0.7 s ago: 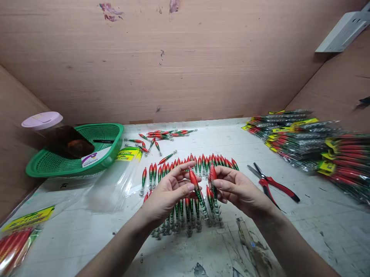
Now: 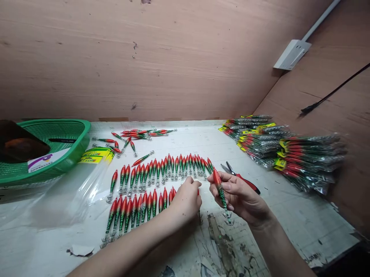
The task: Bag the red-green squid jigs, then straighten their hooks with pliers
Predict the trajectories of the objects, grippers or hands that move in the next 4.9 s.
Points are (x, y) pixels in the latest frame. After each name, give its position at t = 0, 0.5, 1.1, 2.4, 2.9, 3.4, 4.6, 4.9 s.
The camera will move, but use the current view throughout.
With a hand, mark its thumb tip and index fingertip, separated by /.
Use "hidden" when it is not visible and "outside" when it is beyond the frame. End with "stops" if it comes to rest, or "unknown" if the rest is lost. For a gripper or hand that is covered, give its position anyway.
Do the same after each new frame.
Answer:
red and black pliers: (239, 178) (239, 178) (233, 178) (254, 262) (251, 263) (257, 236) (243, 184) (244, 184)
red-green squid jig: (220, 192) (211, 209) (200, 208) (200, 226) (199, 228) (197, 216) (201, 200) (201, 200)
left hand: (198, 198)/(205, 192) (212, 193)/(215, 187) (198, 186)/(191, 188) (218, 215)/(204, 206) (217, 215)/(203, 208) (207, 199)/(198, 198) (152, 158)/(153, 156) (147, 153)/(145, 154)
right hand: (222, 185)/(211, 181) (211, 201)/(200, 193) (230, 182)/(234, 183) outside (256, 276)/outside (254, 247)/(259, 254) (238, 183)/(244, 187) (175, 146)/(176, 145)

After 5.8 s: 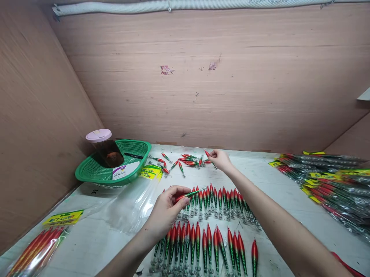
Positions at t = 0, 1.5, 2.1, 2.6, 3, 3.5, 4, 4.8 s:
red-green squid jig: (188, 195) (263, 261) (248, 249) (248, 249) (248, 249) (248, 249) (248, 249) hidden
red-green squid jig: (210, 158) (284, 273) (252, 255) (252, 255) (252, 255) (252, 255) (252, 255) hidden
red-green squid jig: hidden hidden hidden hidden (211, 149) (216, 168) (249, 228) (270, 250)
red-green squid jig: hidden hidden hidden hidden (235, 168) (254, 185) (286, 243) (301, 264)
left hand: (192, 198)/(190, 191) (261, 260)/(257, 232) (218, 193)/(219, 188) (216, 156)/(214, 153) (217, 151)/(215, 149) (215, 163)/(212, 160) (259, 225)/(252, 207) (283, 247)/(271, 221)
right hand: (203, 158)/(204, 157) (285, 275)/(288, 263) (242, 200)/(243, 201) (209, 165)/(209, 161) (227, 171)/(228, 169) (249, 186)/(252, 186) (292, 251)/(279, 234) (307, 271)/(291, 252)

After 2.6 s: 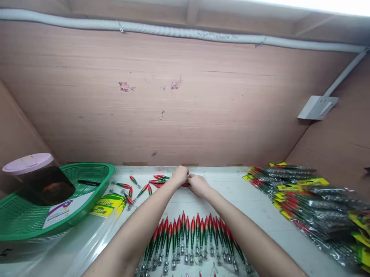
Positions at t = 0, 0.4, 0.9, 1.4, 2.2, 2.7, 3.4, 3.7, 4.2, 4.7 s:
red-green squid jig: hidden (186, 168) (186, 193) outside outside outside outside outside stops
red-green squid jig: hidden (210, 188) (223, 215) outside outside outside outside outside stops
left hand: (192, 174)/(190, 170) (191, 169)/(190, 167) (182, 188)/(181, 184) outside/(218, 252) outside/(242, 265) outside outside (178, 205)/(180, 199) (174, 203)/(171, 198) (179, 195)/(178, 192)
right hand: (184, 186)/(185, 180) (202, 192)/(204, 189) (217, 218)/(223, 214) outside outside outside outside (207, 221)/(211, 225) (177, 179)/(179, 177) (173, 194)/(174, 189)

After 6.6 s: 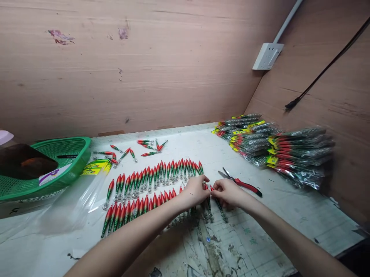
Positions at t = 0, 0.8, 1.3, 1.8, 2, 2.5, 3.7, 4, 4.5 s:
red-green squid jig: (217, 201) (209, 200) (209, 200) (209, 200) (209, 200) hidden hidden hidden hidden
red-green squid jig: (149, 154) (151, 152) (150, 152) (146, 154) (147, 173) (146, 196) (75, 227) stops
red-green squid jig: (162, 145) (162, 145) (159, 148) (172, 149) (172, 167) (169, 189) (210, 195) stops
red-green squid jig: hidden hidden hidden hidden (155, 148) (155, 148) (155, 148) (161, 149) (175, 138)
left hand: (207, 193)/(209, 183) (156, 151)/(154, 148) (154, 149)/(154, 149) (153, 149)/(150, 141) (156, 166)/(158, 151) (162, 186)/(163, 158) (121, 160)/(120, 159) (133, 147)/(129, 146) (123, 160)/(121, 154)
right hand: (207, 191)/(209, 194) (167, 150)/(167, 147) (158, 149)/(158, 145) (168, 150)/(174, 150) (171, 166)/(174, 165) (171, 189)/(171, 187) (165, 154)/(167, 155) (157, 146)/(161, 144) (171, 137)/(174, 138)

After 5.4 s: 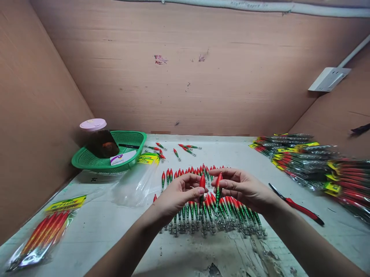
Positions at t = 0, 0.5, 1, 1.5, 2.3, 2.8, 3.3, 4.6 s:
red and black pliers: (291, 203) (291, 203) (291, 203) (291, 203) (291, 203) (291, 203) (291, 203) (281, 211)
red-green squid jig: (273, 205) (273, 205) (273, 205) (273, 205) (273, 205) (273, 205) hidden (256, 179)
red-green squid jig: (202, 191) (202, 191) (176, 184) (160, 180) stops
red-green squid jig: (219, 189) (213, 192) (215, 193) (210, 204) (208, 205) (207, 194) (208, 196) (208, 188)
right hand: (220, 183)/(211, 173) (216, 187)/(207, 174) (219, 187)/(211, 175) (211, 194)/(208, 185) (218, 186)/(218, 181) (284, 203)/(292, 213) unknown

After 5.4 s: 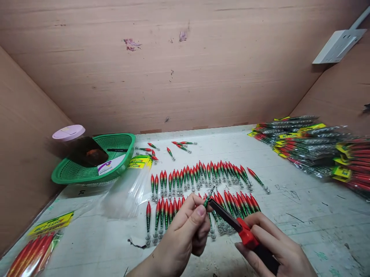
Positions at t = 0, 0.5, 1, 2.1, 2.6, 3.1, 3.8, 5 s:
red and black pliers: (247, 235) (249, 237) (250, 242) (255, 244) (256, 246) (258, 245) (319, 221) hidden
red-green squid jig: (206, 202) (206, 208) (209, 207) (209, 210) (208, 210) (207, 208) hidden (274, 211)
left hand: (207, 205)/(205, 214) (204, 204)/(206, 216) (205, 205)/(205, 220) (208, 206)/(206, 229) (207, 206)/(206, 229) (206, 207)/(205, 232) (249, 210)/(255, 215) (190, 148)/(188, 147)
right hand: (242, 244)/(243, 250) (243, 245)/(245, 253) (245, 248)/(247, 258) (251, 253)/(257, 268) (250, 256)/(254, 269) (253, 252)/(256, 264) (314, 222)/(316, 225) unknown

